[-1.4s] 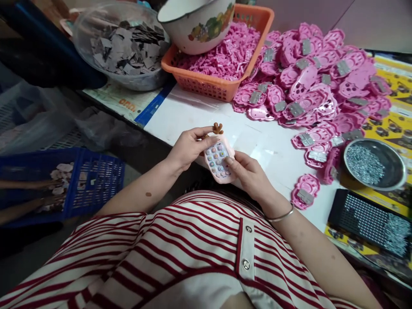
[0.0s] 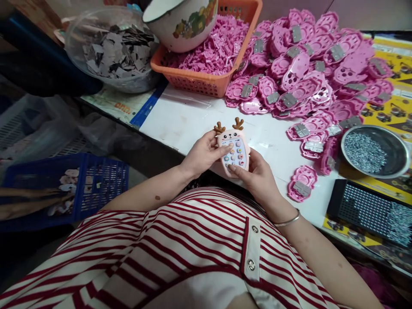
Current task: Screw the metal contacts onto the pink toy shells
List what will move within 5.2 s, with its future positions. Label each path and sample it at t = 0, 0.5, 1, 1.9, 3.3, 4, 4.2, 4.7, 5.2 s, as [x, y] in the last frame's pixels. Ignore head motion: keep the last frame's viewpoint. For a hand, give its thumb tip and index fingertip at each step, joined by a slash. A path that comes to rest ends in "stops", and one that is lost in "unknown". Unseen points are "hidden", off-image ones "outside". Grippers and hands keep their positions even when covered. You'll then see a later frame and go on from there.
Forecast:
pale pink reindeer toy phone: [233, 152] [208, 161] [138, 178] [141, 180] [147, 176] [148, 178] [150, 176] [171, 156] [208, 155]
left hand: [237, 146]/[229, 135] [217, 149]/[223, 154] [145, 174]/[149, 173] [145, 171]/[150, 173] [150, 175]/[155, 172] [150, 178]/[156, 174] [150, 180]/[156, 174] [167, 165]/[178, 151] [209, 157]/[215, 148]
right hand: [230, 163]/[236, 146] [229, 155]/[237, 138] [216, 152]/[221, 137] [215, 150]/[220, 137] [218, 151]/[223, 141] [220, 150]/[225, 141] [220, 150]/[225, 141] [223, 149]/[225, 143] [220, 160]/[219, 152]

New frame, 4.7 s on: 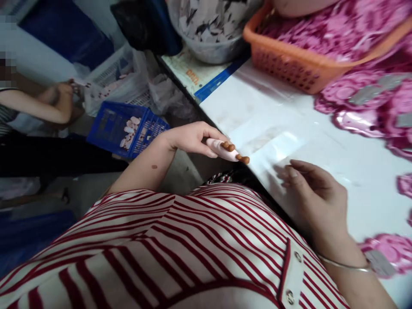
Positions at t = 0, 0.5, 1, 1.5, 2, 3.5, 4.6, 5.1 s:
pale pink reindeer toy phone: [223, 149] [263, 166] [262, 161] [276, 174] [284, 170] [292, 177] [301, 180] [317, 172]
left hand: [216, 157]/[230, 147] [261, 168]/[272, 161] [267, 171]/[276, 158] [277, 181]/[286, 169] [275, 178]/[286, 155] [284, 180]/[296, 166] [296, 181]/[307, 144] [338, 167]/[315, 158]
right hand: [286, 169]/[289, 161] [278, 180]/[280, 170] [288, 181]/[304, 165] [292, 194]/[294, 190] [285, 185]/[303, 168] [293, 189]/[299, 172] [308, 198]/[316, 183] [337, 204]/[324, 185]

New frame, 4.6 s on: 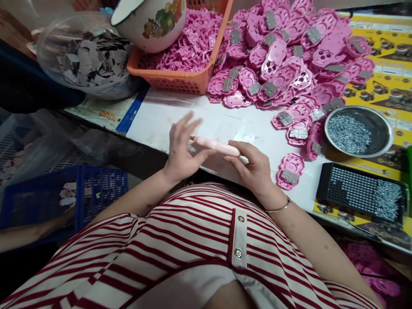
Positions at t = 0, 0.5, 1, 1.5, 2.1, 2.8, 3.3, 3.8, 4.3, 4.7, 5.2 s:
pale pink reindeer toy phone: [217, 147] [220, 136] [224, 145] [222, 140] [227, 156] [225, 157] [242, 133] [239, 151] [243, 155] [236, 152] [228, 153]
left hand: [213, 149]/[203, 121] [223, 126]/[218, 128] [232, 138]/[224, 135] [225, 128]/[221, 133] [226, 156]/[232, 148] [222, 158]/[226, 149] [238, 146]/[240, 129] [245, 146]/[237, 120] [245, 155]/[244, 129] [237, 140]/[237, 124] [227, 141]/[230, 129]
right hand: [225, 156]/[227, 144] [236, 149]/[230, 142] [234, 165]/[229, 155] [227, 162]/[228, 139] [230, 161]/[227, 150] [227, 161]/[227, 149] [245, 129]/[252, 107] [242, 137]/[236, 117] [244, 152]/[243, 127] [237, 146]/[235, 132] [226, 147]/[227, 135]

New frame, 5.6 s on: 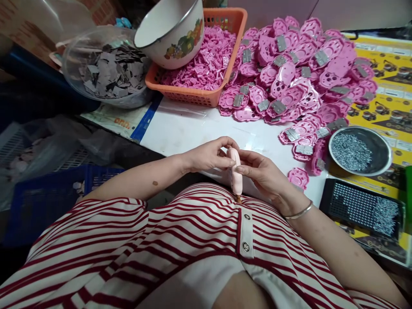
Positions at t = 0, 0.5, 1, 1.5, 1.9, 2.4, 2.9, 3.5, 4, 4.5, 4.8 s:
pale pink reindeer toy phone: [235, 171] [226, 173] [232, 173] [231, 174] [232, 174] [230, 180] [228, 180] [234, 178] stops
left hand: [234, 165]/[236, 151] [226, 168]/[233, 150] [229, 167]/[237, 146] [231, 169]/[238, 143] [233, 169]/[241, 147] [230, 175]/[235, 159] [229, 178]/[239, 159] [234, 175]/[243, 155] [233, 178]/[246, 153] [232, 183]/[242, 147] [234, 182]/[244, 148]
right hand: [234, 167]/[231, 152] [222, 170]/[222, 155] [233, 168]/[230, 152] [234, 170]/[231, 152] [233, 173]/[230, 148] [231, 182]/[230, 157] [226, 181]/[226, 157] [235, 174]/[232, 154] [234, 173]/[231, 157] stops

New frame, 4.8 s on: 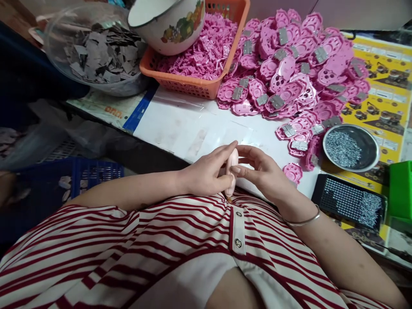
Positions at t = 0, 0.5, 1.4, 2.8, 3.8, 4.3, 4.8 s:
pale pink reindeer toy phone: [231, 171] [234, 170] [228, 172] [232, 175] [231, 170] [231, 172] [246, 158]
left hand: [231, 175]/[242, 141] [234, 171]/[248, 142] [230, 169]/[235, 151] [235, 178]/[236, 135] [227, 182]/[234, 138] [236, 182]/[235, 139] [262, 179]/[256, 145]
right hand: [231, 167]/[231, 150] [234, 166]/[236, 146] [228, 172]/[225, 151] [235, 171]/[231, 149] [229, 174]/[228, 149] [230, 174]/[229, 151] [257, 159]/[262, 138]

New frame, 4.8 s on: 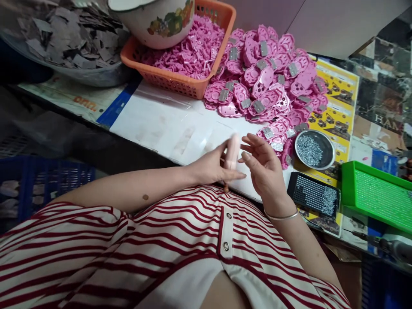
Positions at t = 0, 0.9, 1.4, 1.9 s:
pale pink reindeer toy phone: [231, 155] [226, 156] [221, 154] [222, 154]
left hand: [245, 175]/[241, 144] [222, 159]/[225, 145] [219, 154]/[221, 141] [213, 145]/[220, 141]
right hand: [242, 156]/[246, 137] [233, 172]/[230, 151] [226, 164]/[227, 151] [225, 164]/[226, 152]

